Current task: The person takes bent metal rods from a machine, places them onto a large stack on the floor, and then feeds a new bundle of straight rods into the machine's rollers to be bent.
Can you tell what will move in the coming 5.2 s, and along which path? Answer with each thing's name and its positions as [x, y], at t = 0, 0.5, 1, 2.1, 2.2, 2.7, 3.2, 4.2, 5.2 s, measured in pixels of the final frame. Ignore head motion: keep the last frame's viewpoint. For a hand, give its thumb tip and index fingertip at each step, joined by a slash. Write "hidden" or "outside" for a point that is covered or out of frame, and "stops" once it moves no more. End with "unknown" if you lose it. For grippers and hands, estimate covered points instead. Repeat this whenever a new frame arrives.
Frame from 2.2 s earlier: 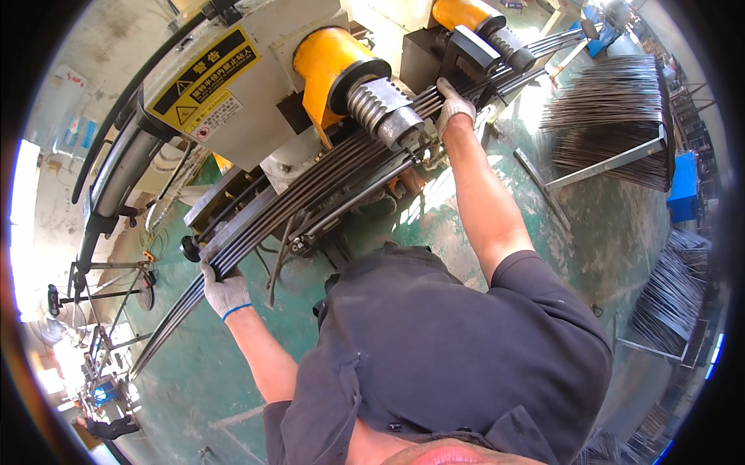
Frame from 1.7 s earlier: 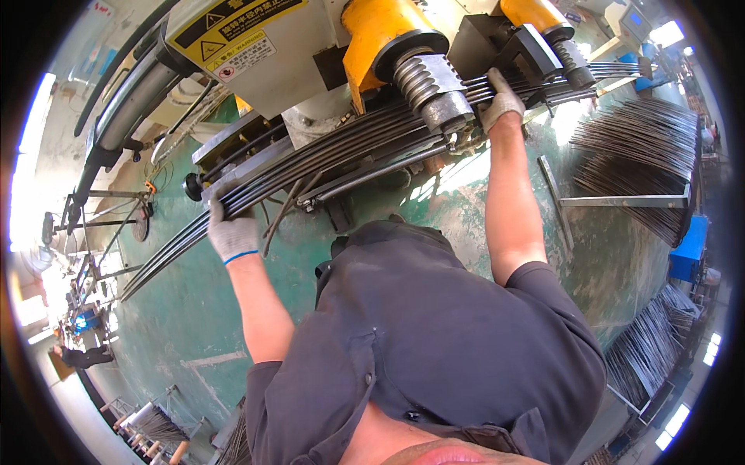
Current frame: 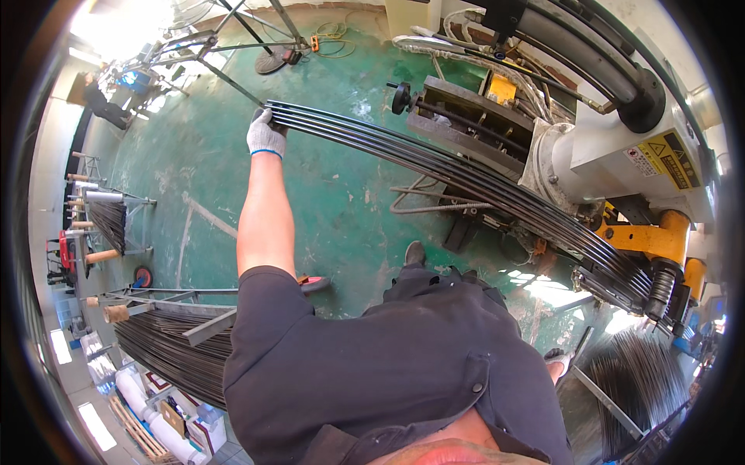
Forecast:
bundle of dark metal rods: [623, 270] [633, 285] [629, 282] [629, 282] [639, 280] [639, 278] [645, 286] [653, 301] [654, 301]
left hand: [264, 109]/[267, 103] [257, 104]/[271, 102] [357, 175]/[373, 175] [510, 227]/[516, 231] [518, 223]/[524, 226] [537, 202]/[547, 190] [662, 207]/[651, 184] unknown
right hand: [569, 349]/[559, 348] [571, 326]/[561, 329] [569, 321]/[561, 326] [640, 315]/[632, 301] [655, 308]/[650, 292] [660, 289]/[661, 284] stops

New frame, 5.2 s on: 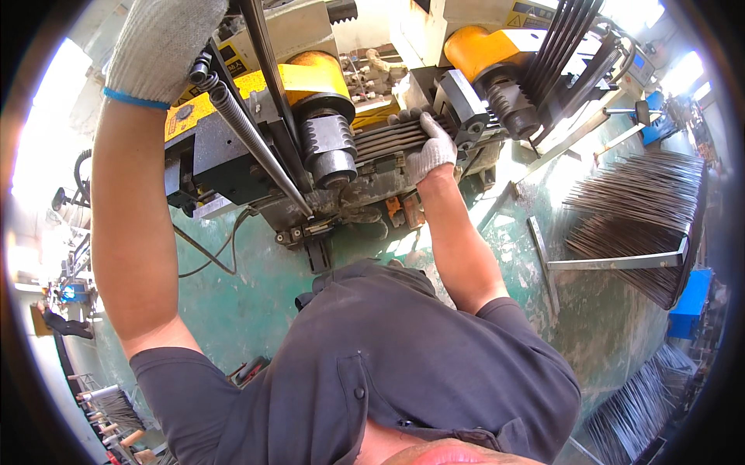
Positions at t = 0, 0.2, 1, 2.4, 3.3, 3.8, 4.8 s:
bundle of dark metal rods: [396, 138] [391, 139] [385, 144] [382, 237] [253, 416] [269, 413] [270, 413]
left hand: outside outside outside [98, 143]/[97, 109] outside outside [304, 462]/[307, 457]
right hand: [420, 114]/[410, 114] [423, 113]/[412, 113] [409, 123]/[402, 117] [430, 187]/[429, 179] [230, 419]/[224, 413] [255, 429]/[254, 425] [206, 387]/[204, 381]

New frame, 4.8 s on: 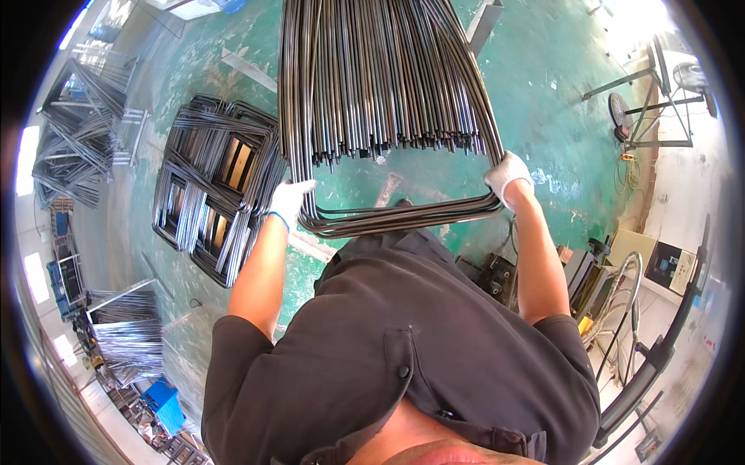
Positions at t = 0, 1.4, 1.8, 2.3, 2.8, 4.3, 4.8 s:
bundle of dark metal rods: [402, 217] [257, 308] [223, 291] [220, 276] [246, 262] hidden hidden
bundle of dark metal rods: hidden hidden hidden hidden hidden [337, 37] [333, 23]
left hand: [308, 182]/[311, 182] [204, 301]/[200, 291] [194, 311]/[193, 307] [198, 296]/[199, 294] [231, 283]/[231, 283] [271, 160]/[274, 150] [265, 141]/[271, 130]
right hand: [494, 174]/[499, 169] [309, 242]/[312, 234] [230, 224]/[235, 214] [223, 221]/[225, 215] [248, 220]/[252, 210] [339, 105]/[360, 104] [337, 94]/[354, 98]

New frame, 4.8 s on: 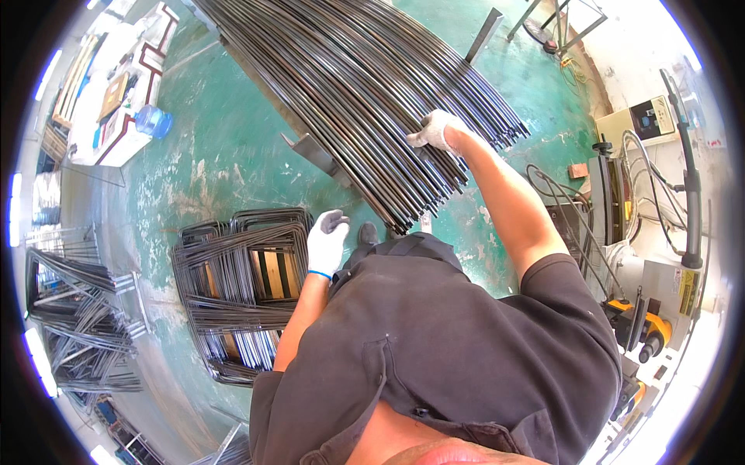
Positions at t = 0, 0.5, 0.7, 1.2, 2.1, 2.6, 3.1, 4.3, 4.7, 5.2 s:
bundle of dark metal rods: [361, 76] [356, 94] [375, 131] [472, 257] [608, 319] [626, 331] [626, 348] [618, 336] [668, 328] [691, 261]
left hand: [345, 227]/[341, 213] [365, 180]/[370, 175] [363, 123]/[378, 130] [447, 181]/[449, 192] [662, 228]/[664, 229] [649, 220]/[648, 228] [647, 203]/[647, 213] [648, 255]/[645, 257] [649, 212]/[645, 219] [609, 80]/[611, 88]
right hand: [409, 143]/[420, 141] [413, 165]/[429, 179] [473, 287]/[489, 284] [518, 342]/[517, 351] [583, 382]/[583, 379] [620, 365]/[616, 361] [613, 368]/[613, 367] [618, 368]/[614, 367] [613, 386]/[607, 376] [555, 367]/[546, 359]

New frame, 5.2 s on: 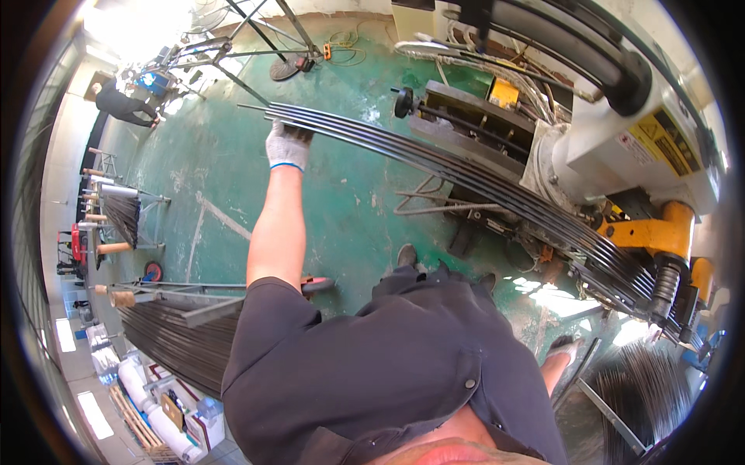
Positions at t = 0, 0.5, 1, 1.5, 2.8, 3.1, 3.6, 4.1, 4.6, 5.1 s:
bundle of dark metal rods: [605, 256] [490, 178] [491, 179] [485, 177] [661, 293] [661, 293] [665, 293] [661, 290] [663, 295] [680, 327]
left hand: [275, 118]/[292, 110] [243, 104]/[252, 104] [246, 106]/[249, 104] [259, 107]/[276, 107] [502, 243]/[505, 244] [506, 212]/[511, 215] [524, 211]/[529, 212] [539, 197]/[547, 182] [646, 97]/[628, 86] unknown
right hand: [582, 340]/[570, 335] [553, 363]/[547, 360] [554, 339]/[545, 345] [543, 341]/[535, 348] [581, 314]/[576, 319] [600, 313]/[594, 314] [668, 286]/[667, 278] [670, 279]/[670, 279] stops

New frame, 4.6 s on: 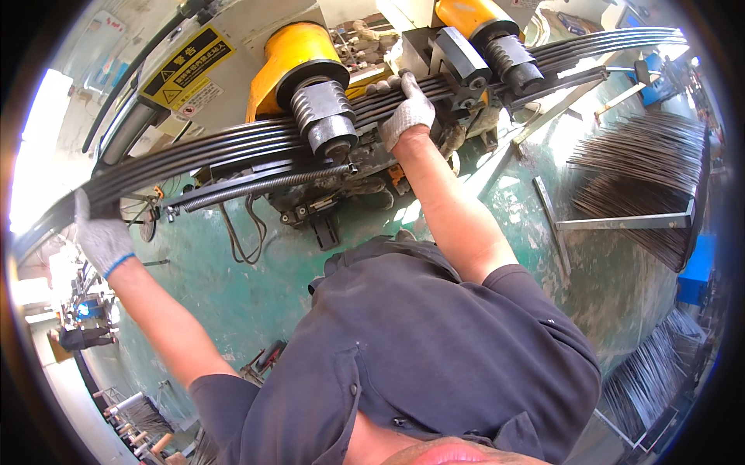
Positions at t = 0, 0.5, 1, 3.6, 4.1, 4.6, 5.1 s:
bundle of dark metal rods: [387, 105] [387, 103] [401, 99] [412, 104] [421, 104] [423, 159] [328, 367]
left hand: [82, 191]/[92, 177] [111, 26]/[126, 22] outside outside outside [92, 139]/[100, 78] [201, 427]/[196, 424]
right hand: [409, 75]/[402, 75] [409, 75]/[402, 74] [399, 79]/[393, 83] [412, 89]/[406, 82] [410, 93]/[403, 88] [442, 137]/[431, 132] [348, 215]/[355, 226]

